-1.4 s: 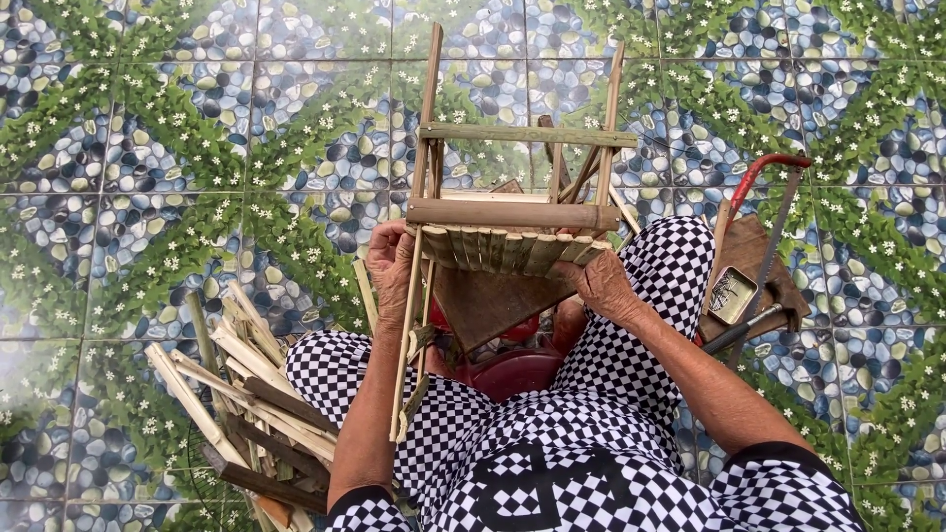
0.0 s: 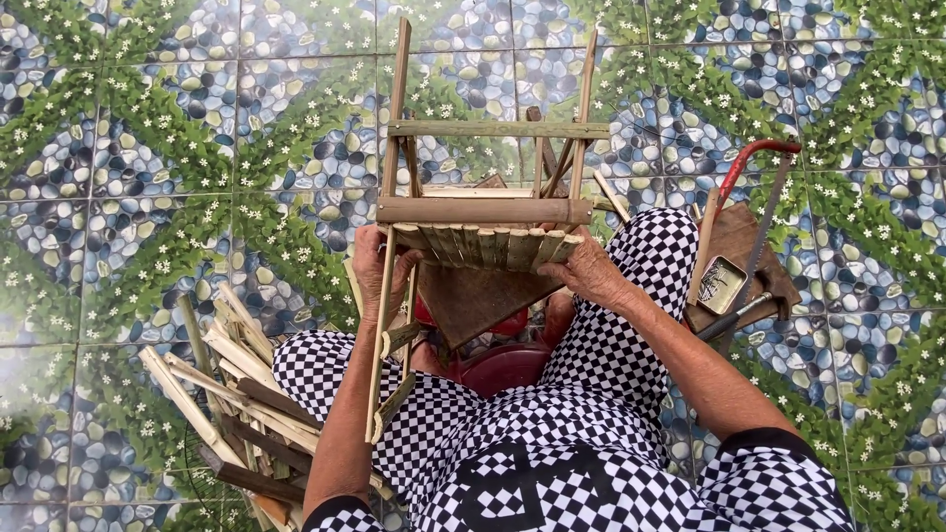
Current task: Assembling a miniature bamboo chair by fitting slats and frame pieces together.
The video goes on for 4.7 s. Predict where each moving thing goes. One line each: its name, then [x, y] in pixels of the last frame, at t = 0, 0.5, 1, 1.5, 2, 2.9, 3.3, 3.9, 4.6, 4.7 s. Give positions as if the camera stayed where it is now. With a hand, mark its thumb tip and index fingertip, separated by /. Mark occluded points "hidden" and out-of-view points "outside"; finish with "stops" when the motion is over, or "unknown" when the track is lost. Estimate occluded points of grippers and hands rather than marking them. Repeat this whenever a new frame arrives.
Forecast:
miniature bamboo chair: [480, 219] [483, 220] [480, 216] [483, 214] [479, 217] [432, 218] [432, 236] [434, 247] [441, 257] [443, 259]
short green bamboo slat: hidden [378, 246] [372, 243] [362, 268] [376, 256] [316, 244] [319, 268] [329, 301] [364, 321] [365, 319]
left hand: [420, 246]/[392, 230] [428, 253]/[409, 236] [402, 240]/[391, 239] [359, 233]/[390, 242] [361, 203]/[405, 221] [306, 194]/[343, 200] [352, 253]/[336, 229] [347, 293]/[339, 265] [389, 307]/[404, 309] [392, 312]/[399, 303]
right hand: [537, 272]/[548, 229] [542, 272]/[552, 232] [541, 270]/[550, 228] [539, 274]/[552, 240] [531, 267]/[542, 235] [483, 209]/[502, 203] [504, 227]/[516, 226] [505, 205]/[535, 233] [523, 227]/[516, 207] [518, 226]/[507, 207]

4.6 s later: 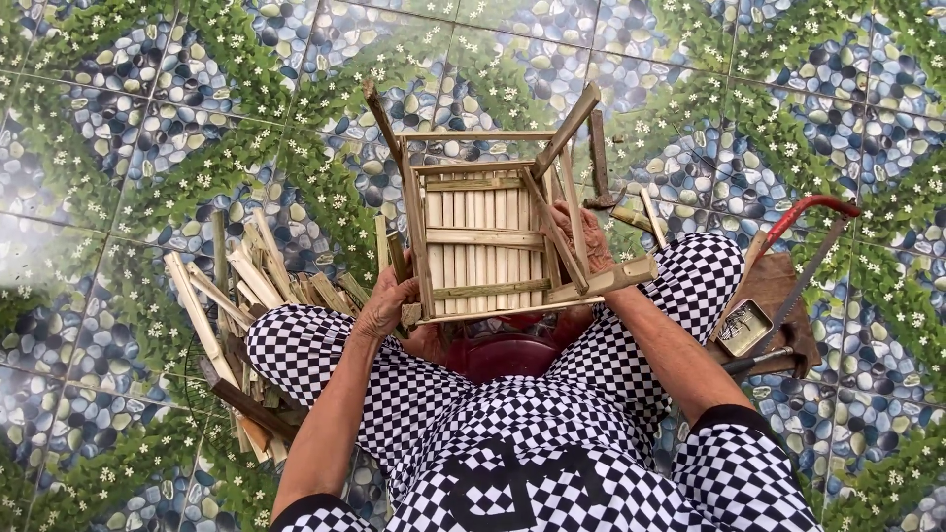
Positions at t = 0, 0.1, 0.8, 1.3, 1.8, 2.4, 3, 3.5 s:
short green bamboo slat: [401, 275] [400, 273] [407, 283] [405, 287] [405, 283] [404, 284] [400, 285] [327, 266]
left hand: [428, 268]/[440, 273] [428, 274]/[435, 267] [435, 292]/[427, 263] [433, 294]/[425, 266] [429, 292]/[426, 263] [422, 285]/[422, 268] [418, 270]/[418, 268] [330, 245]/[331, 229]
right hand: [570, 224]/[566, 204] [566, 222]/[558, 201] [553, 232]/[541, 209] [545, 251]/[549, 221] [530, 256]/[544, 229] [530, 252]/[540, 231] [538, 238]/[544, 225] [599, 229]/[590, 218]

